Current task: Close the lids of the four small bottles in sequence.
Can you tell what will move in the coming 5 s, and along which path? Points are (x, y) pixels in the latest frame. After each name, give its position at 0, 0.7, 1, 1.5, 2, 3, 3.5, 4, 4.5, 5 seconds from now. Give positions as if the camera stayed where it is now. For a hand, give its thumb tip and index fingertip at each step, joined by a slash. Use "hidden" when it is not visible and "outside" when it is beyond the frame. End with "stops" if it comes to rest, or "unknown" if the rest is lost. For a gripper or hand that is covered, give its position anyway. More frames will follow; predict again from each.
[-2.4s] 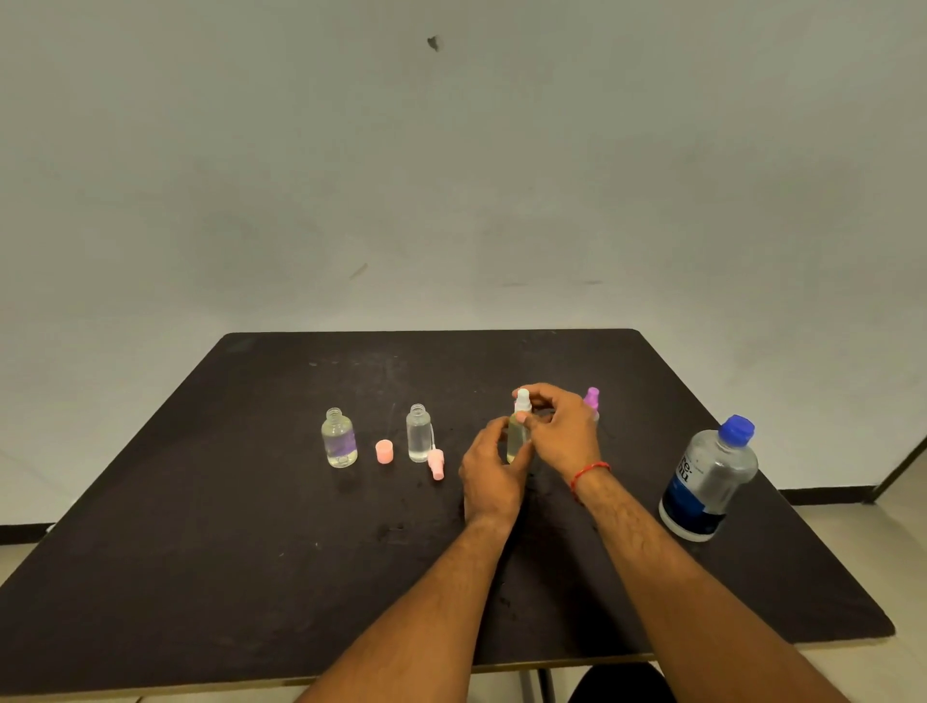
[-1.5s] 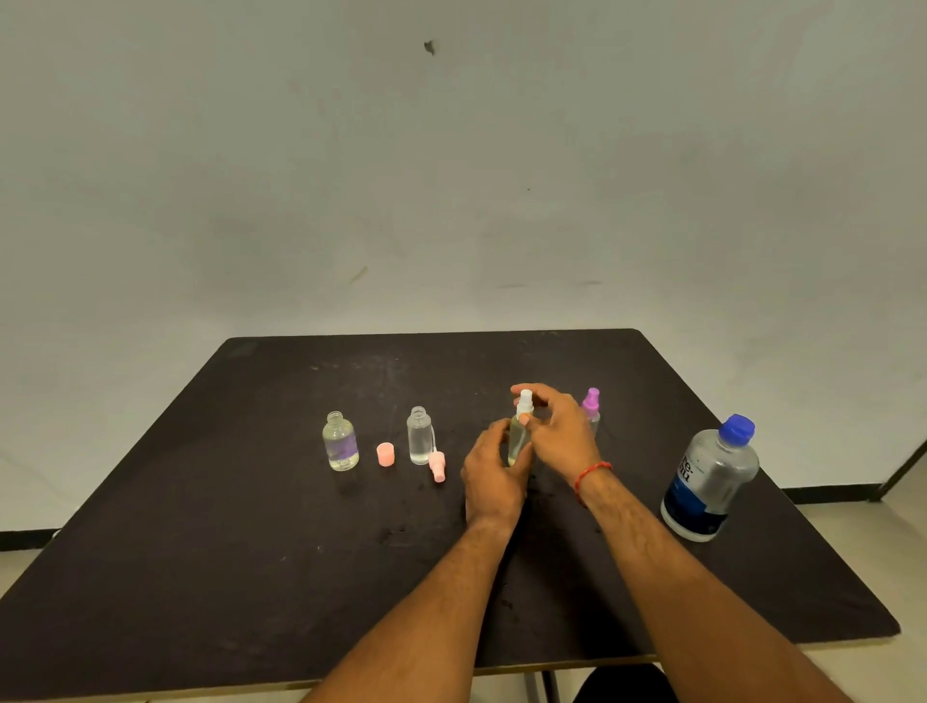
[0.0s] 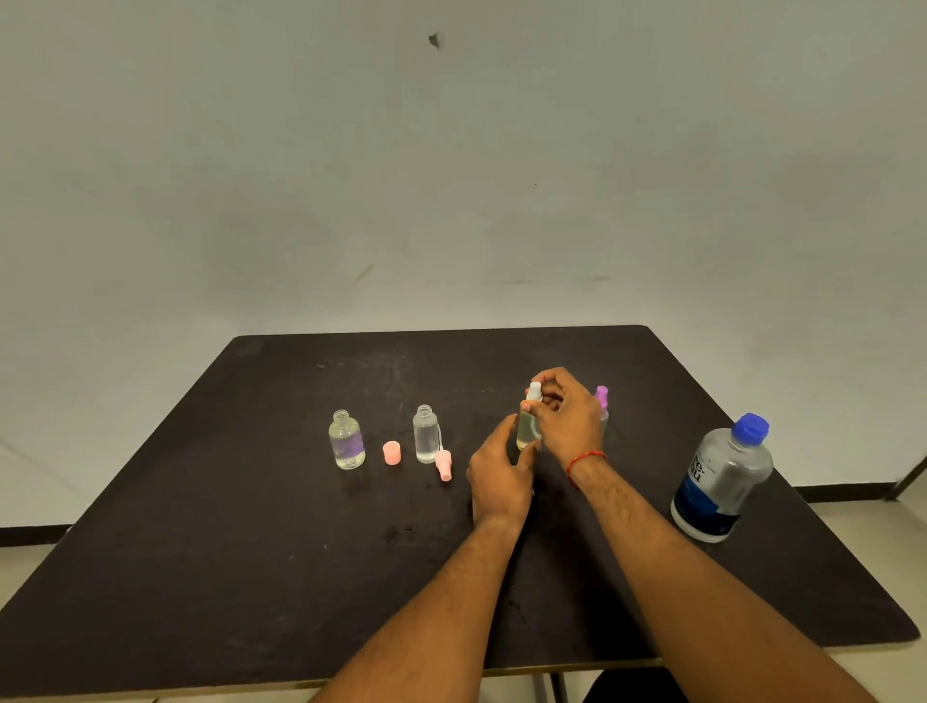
pink spray cap with tube: (443, 464) (443, 464) (443, 464) (443, 461) (481, 441) (448, 408) stops
left hand: (534, 442)/(525, 416) (523, 436)/(509, 417) (494, 454)/(494, 443) (430, 447)/(399, 425) (437, 435)/(425, 422) (455, 443)/(440, 419) stops
right hand: (525, 403)/(533, 383) (536, 409)/(549, 382) (523, 460)/(531, 448) (437, 455)/(447, 459) (472, 445)/(481, 444) (449, 412)/(438, 405) (432, 415)/(449, 370) (441, 413)/(452, 378) (442, 419)/(450, 384) (437, 417)/(452, 385)

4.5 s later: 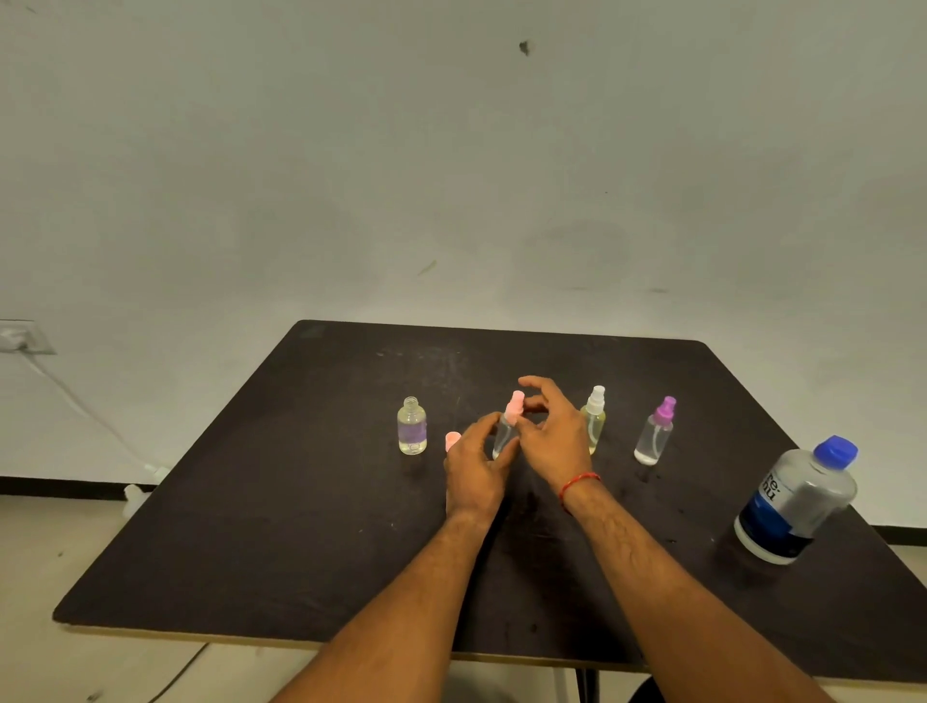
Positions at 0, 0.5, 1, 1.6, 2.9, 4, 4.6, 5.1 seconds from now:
small clear bottle: (505, 435) (506, 437) (505, 437) (510, 439) (520, 421) stops
round pink cap: (452, 439) (452, 439) (452, 439) (452, 439) hidden (437, 404) (422, 403) (426, 403)
left hand: (517, 438)/(512, 418) (518, 440)/(510, 418) (517, 440)/(510, 419) (519, 441)/(516, 422) (485, 435)/(483, 440) (429, 436)/(414, 412) (435, 438)/(421, 415) (437, 439)/(423, 414)
right hand: (510, 414)/(520, 381) (505, 412)/(521, 382) (504, 417)/(516, 391) (511, 416)/(514, 401) (519, 437)/(524, 420) (439, 414)/(429, 393) (424, 403)/(412, 395) (424, 407)/(416, 379)

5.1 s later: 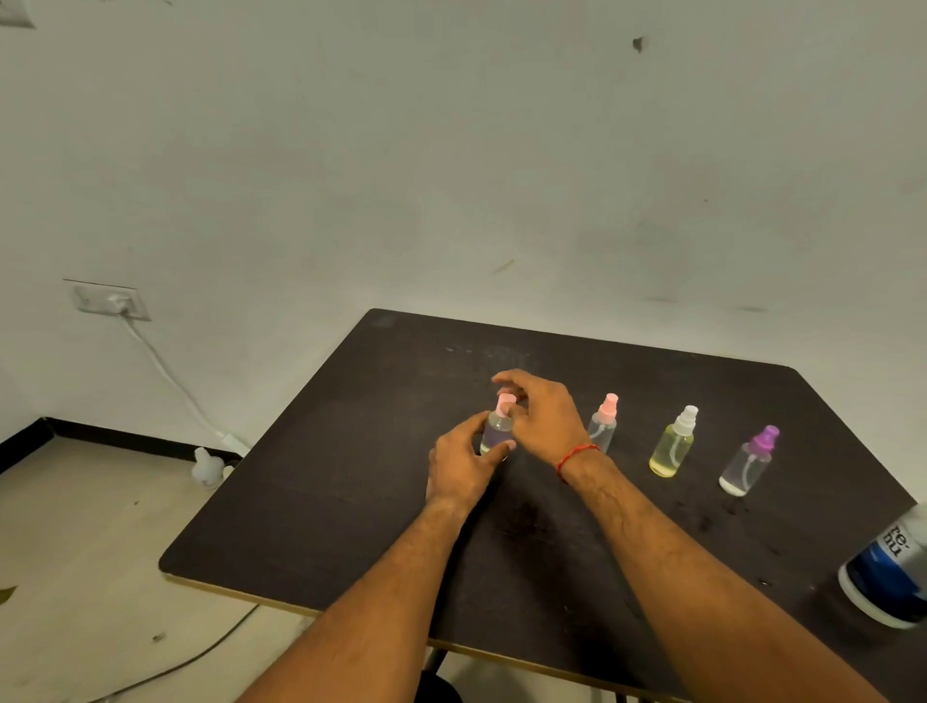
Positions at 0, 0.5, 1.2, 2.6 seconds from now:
small bottle with purple label: (497, 431) (498, 432) (498, 432) (526, 427)
round pink cap: (505, 404) (506, 406) (507, 406) (531, 399)
left hand: (513, 442)/(498, 415) (515, 443)/(502, 415) (515, 442)/(507, 417) (536, 434)/(523, 410)
right hand: (504, 408)/(497, 379) (523, 420)/(514, 380) (505, 414)/(504, 378) (568, 454)/(580, 425)

